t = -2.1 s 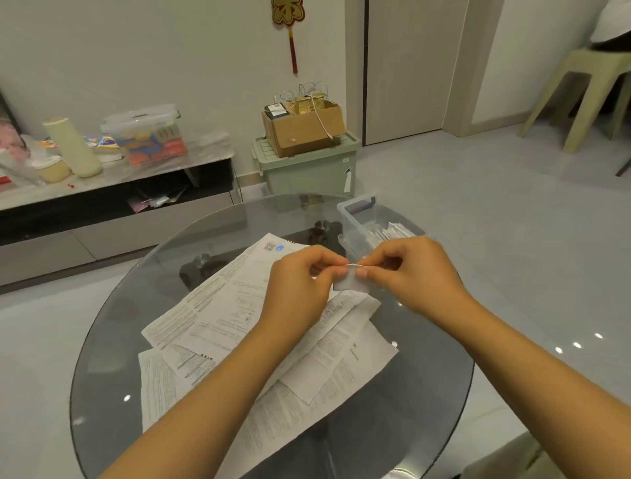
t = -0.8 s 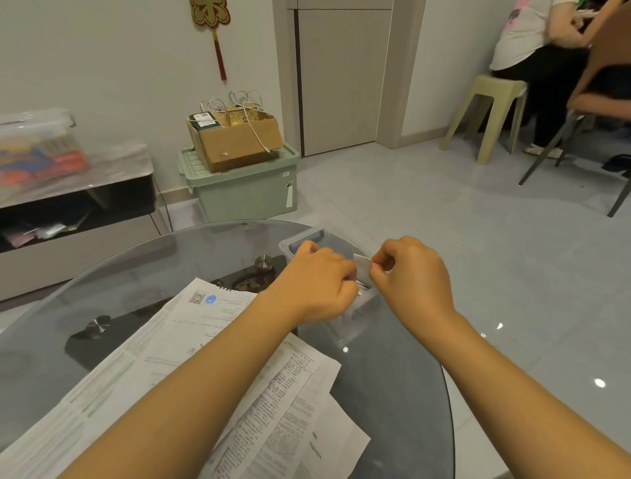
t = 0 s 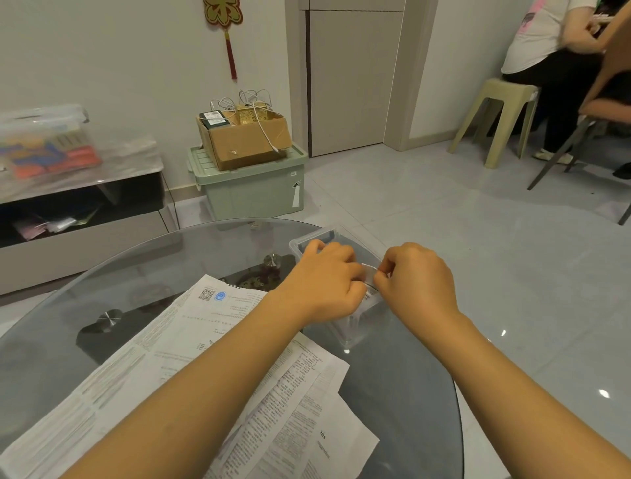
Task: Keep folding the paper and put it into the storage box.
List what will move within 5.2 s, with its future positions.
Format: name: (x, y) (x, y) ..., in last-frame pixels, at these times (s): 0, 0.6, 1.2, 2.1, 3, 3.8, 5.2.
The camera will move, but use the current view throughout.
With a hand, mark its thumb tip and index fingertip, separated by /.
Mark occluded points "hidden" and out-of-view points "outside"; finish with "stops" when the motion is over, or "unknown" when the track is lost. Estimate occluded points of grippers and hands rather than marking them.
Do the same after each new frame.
paper leaflet with QR code: (197, 326) (197, 326) (197, 326) (186, 373) (193, 419) (207, 460) (222, 463)
left hand: (361, 274)/(367, 278) (361, 281)/(382, 273) (356, 283)/(375, 267) outside/(183, 415) outside outside/(160, 461) outside/(171, 454)
right hand: (382, 262)/(382, 267) (399, 264)/(388, 263) (400, 266)/(384, 259) (281, 431)/(260, 410) outside outside/(237, 394) outside/(235, 434)

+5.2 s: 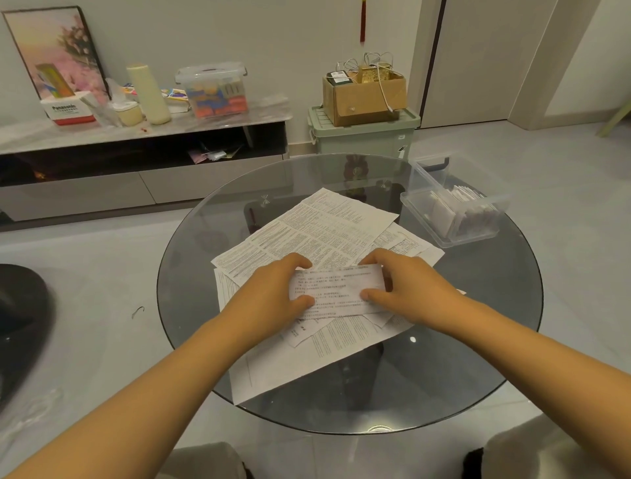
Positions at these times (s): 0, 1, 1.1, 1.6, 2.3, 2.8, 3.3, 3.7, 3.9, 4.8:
paper leaflet with QR code: (336, 291) (335, 316) (339, 318) (335, 298) (335, 308) (333, 303) (329, 288) (330, 292) (326, 294) (420, 208)
left hand: (317, 293)/(316, 259) (347, 331)/(344, 296) (350, 340)/(344, 298) (340, 301)/(338, 278) (339, 315)/(335, 299) (332, 314)/(331, 312) (327, 286)/(323, 273) (330, 294)/(323, 289) (327, 301)/(321, 286) (422, 187)/(426, 184)
right hand: (358, 288)/(355, 262) (363, 337)/(352, 324) (361, 332)/(360, 331) (351, 264)/(344, 269) (337, 310)/(325, 299) (336, 307)/(337, 311) (322, 290)/(321, 268) (334, 287)/(320, 272) (328, 292)/(322, 276) (428, 194)/(427, 198)

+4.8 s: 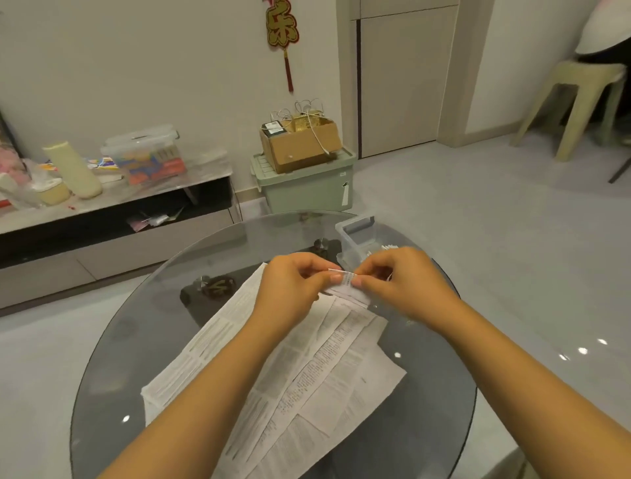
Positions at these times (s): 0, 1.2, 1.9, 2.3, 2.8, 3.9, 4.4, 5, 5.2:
paper leaflet with QR code: (346, 287) (406, 238) (410, 253) hidden hidden hidden hidden hidden hidden
large densely printed leaflet: (212, 346) (212, 346) (212, 346) (212, 346) (212, 346) (248, 386) (232, 403) (229, 438) (222, 423)
left hand: (342, 270)/(343, 270) (398, 249)/(399, 262) (398, 253)/(412, 250) (399, 254)/(411, 251) (385, 260)/(401, 240) (285, 440)/(280, 375) outside/(281, 396) (212, 421)/(221, 428) (200, 414)/(218, 405)
right hand: (349, 276)/(349, 280) (422, 234)/(415, 232) (425, 237)/(416, 241) (430, 236)/(419, 238) (408, 245)/(398, 238) (290, 447)/(272, 388) outside/(270, 440) (290, 386)/(292, 399) (310, 324)/(267, 358)

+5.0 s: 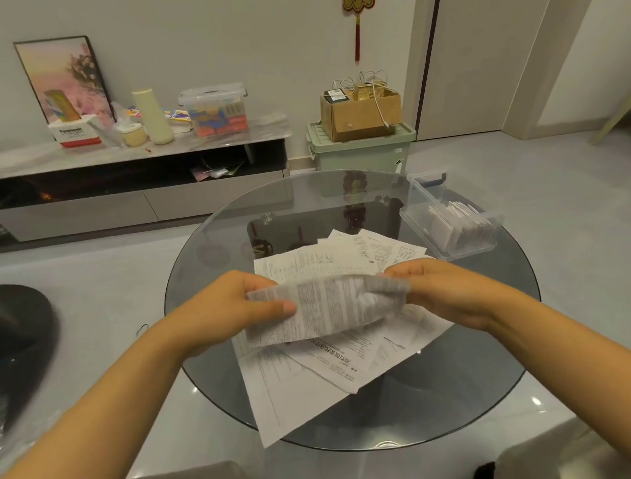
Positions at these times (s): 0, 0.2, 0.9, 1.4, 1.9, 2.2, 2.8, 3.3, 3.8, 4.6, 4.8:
large densely printed leaflet: (325, 301) (323, 287) (316, 256) (320, 304) (319, 312) (320, 307) (322, 291) (327, 296) (327, 309) (326, 292) (325, 289)
left hand: (296, 304)/(301, 313) (290, 292)/(299, 295) (286, 295)/(293, 264) (270, 306)/(276, 291) (280, 327)/(259, 256) (307, 350)/(311, 305) (294, 297)/(274, 259) (298, 308)/(287, 264) (351, 363)/(342, 308) (325, 292)/(319, 270) (320, 309)/(296, 250)
right hand: (366, 289)/(364, 302) (397, 231)/(348, 261) (359, 267)/(349, 241) (343, 299)/(360, 255) (351, 308)/(345, 253) (337, 354)/(320, 314) (345, 284)/(348, 247) (351, 299)/(346, 266) (371, 340)/(359, 327) (327, 306)/(329, 282) (326, 308)/(331, 264)

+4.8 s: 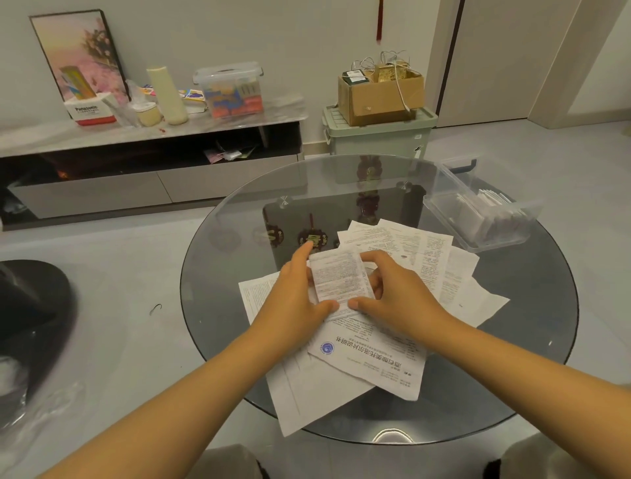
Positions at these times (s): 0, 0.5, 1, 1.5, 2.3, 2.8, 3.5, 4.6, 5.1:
large densely printed leaflet: (340, 278) (346, 294) (347, 281) (338, 277) (378, 231) (481, 173) (524, 177) hidden hidden
left hand: (340, 297)/(315, 235) (349, 313)/(344, 280) (331, 270)/(330, 286) (337, 275)/(336, 259) (369, 227)/(375, 226) (463, 169)/(465, 149) (522, 182)/(506, 205) (509, 190)/(520, 195) (455, 230)/(455, 215)
right hand: (345, 296)/(352, 251) (358, 298)/(342, 268) (351, 276)/(355, 279) (342, 272)/(337, 258) (395, 214)/(385, 216) (500, 168)/(491, 173) (538, 175)/(531, 172) (542, 184)/(531, 176) (470, 215)/(465, 202)

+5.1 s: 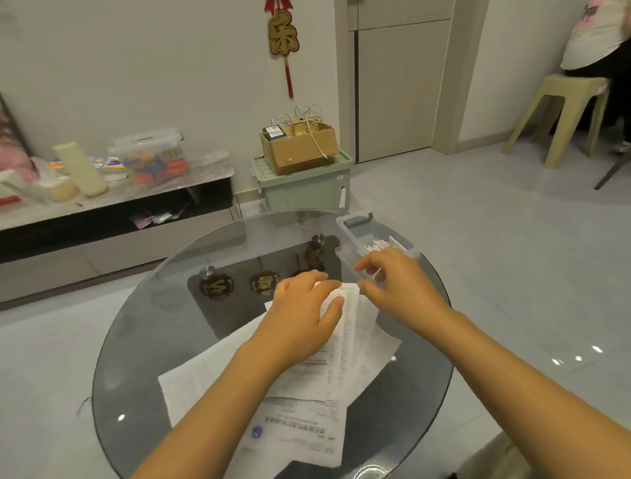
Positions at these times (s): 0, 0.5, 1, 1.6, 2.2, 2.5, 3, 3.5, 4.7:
small white printed leaflet: (308, 373) (308, 343) (308, 352) (310, 348) (315, 362) (313, 354) (312, 343) (321, 353) (311, 341)
left hand: (341, 294)/(344, 276) (306, 410)/(310, 357) (288, 390)/(295, 384) (294, 372)/(277, 344) (304, 391)/(302, 359) (300, 373)/(300, 369) (293, 360)/(292, 332) (292, 356)/(297, 355) (305, 367)/(297, 335)
right hand: (355, 275)/(351, 263) (324, 375)/(316, 352) (314, 380)/(312, 376) (305, 368)/(309, 336) (310, 379)/(301, 354) (304, 377)/(304, 361) (311, 354)/(301, 333) (327, 371)/(309, 346) (299, 365)/(295, 333)

